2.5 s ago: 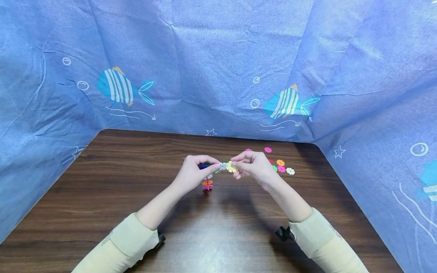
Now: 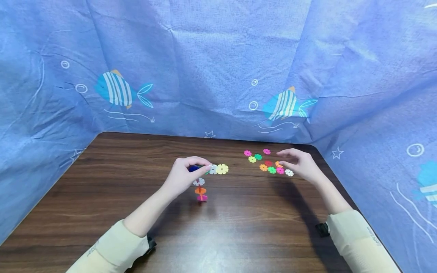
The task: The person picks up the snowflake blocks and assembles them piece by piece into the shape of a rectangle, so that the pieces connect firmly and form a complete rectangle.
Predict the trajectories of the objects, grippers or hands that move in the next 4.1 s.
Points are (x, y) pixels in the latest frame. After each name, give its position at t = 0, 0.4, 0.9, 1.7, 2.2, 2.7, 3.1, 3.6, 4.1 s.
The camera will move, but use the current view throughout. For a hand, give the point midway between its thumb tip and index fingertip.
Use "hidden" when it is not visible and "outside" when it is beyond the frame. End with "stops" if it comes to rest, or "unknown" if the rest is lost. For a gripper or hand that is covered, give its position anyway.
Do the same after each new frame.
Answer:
white snowflake block: (289, 173) (289, 173) (288, 173) (289, 172) (287, 169) (280, 158) (271, 154) (255, 154) (236, 164)
right hand: (281, 160) (290, 165) (290, 170) (292, 173) (290, 169) (282, 158) (273, 153) (258, 153) (240, 165)

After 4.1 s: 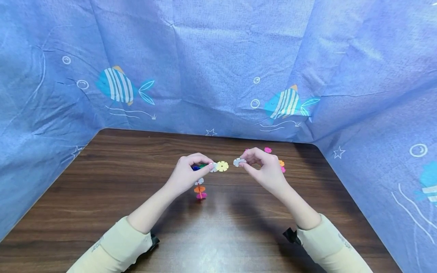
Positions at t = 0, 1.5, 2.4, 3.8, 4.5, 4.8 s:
multicolored snowflake block assembly: (201, 180) (204, 181) (216, 179) (215, 187) (214, 189) (214, 191)
yellow snowflake block: (223, 166) (227, 167) (223, 162) (207, 167) (205, 170) (204, 171)
white snowflake block: (239, 162) (235, 166) (229, 159) (209, 161) (206, 163) (205, 164)
left hand: (214, 167) (220, 165) (217, 165) (207, 166) stops
right hand: (241, 163) (235, 167) (242, 158) (265, 166) (268, 167) (268, 163)

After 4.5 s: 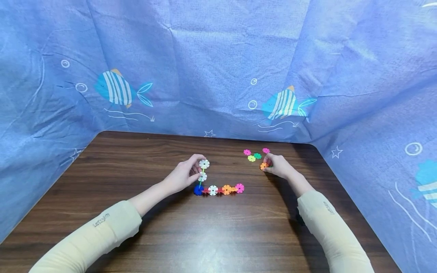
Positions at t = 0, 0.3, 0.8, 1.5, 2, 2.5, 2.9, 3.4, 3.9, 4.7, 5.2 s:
multicolored snowflake block assembly: (212, 190) (213, 192) (216, 191) (220, 188) stops
yellow snowflake block: (203, 171) (203, 172) (205, 170) (208, 169) (210, 172) (209, 174) stops
white snowflake block: (204, 164) (203, 165) (205, 163) (208, 163) (210, 167) (210, 169) stops
orange snowflake block: (264, 166) (264, 164) (261, 158) (248, 155) (237, 159) (228, 168) (222, 171) (220, 173) stops
left hand: (203, 167) (202, 166) (204, 165) (207, 164) (209, 168) (209, 169) (210, 170) stops
right hand: (266, 167) (266, 164) (262, 158) (250, 154) (238, 157) (228, 166) (222, 170) (220, 171) (220, 173) (220, 171) (235, 168)

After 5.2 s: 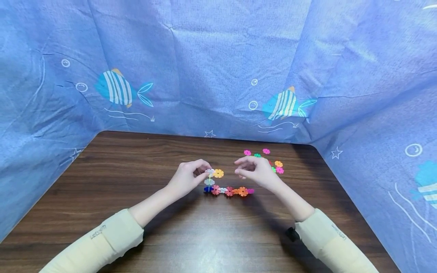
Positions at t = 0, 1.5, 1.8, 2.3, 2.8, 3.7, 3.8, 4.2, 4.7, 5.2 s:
light green snowflake block: (274, 170) (274, 170) (269, 170) (270, 169) (267, 165) (251, 157) (248, 157) (237, 164) (229, 171) (228, 173)
right hand: (235, 169) (271, 171) (269, 171) (271, 172) (266, 168) (251, 158) (248, 158) (237, 165) (229, 173) (226, 175)

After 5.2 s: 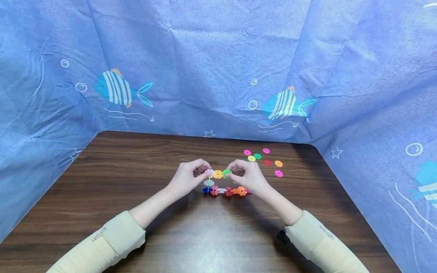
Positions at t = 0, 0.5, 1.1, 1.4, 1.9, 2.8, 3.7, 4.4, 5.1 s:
pink snowflake block: (279, 174) (279, 174) (279, 174) (279, 174) (279, 174) (279, 174) (278, 170) (266, 162) (248, 164)
right hand: (226, 175) (226, 176) (226, 176) (229, 173) (254, 170) (279, 173) (282, 170) (268, 162) (248, 163)

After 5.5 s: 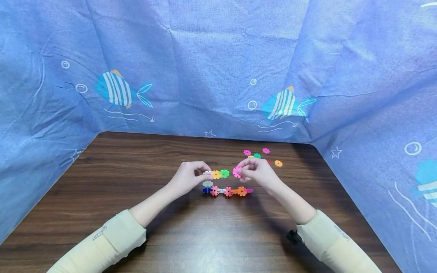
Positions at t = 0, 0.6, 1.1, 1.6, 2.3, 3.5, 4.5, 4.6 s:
light green snowflake block: (225, 174) (224, 175) (224, 176) (223, 176) (222, 176) (216, 175) stops
pink snowflake block: (238, 172) (232, 176) (231, 177) (231, 178) (230, 177) (224, 175) stops
right hand: (239, 171) (234, 175) (232, 175) (231, 176) (230, 173) (274, 161) (279, 164) (280, 165)

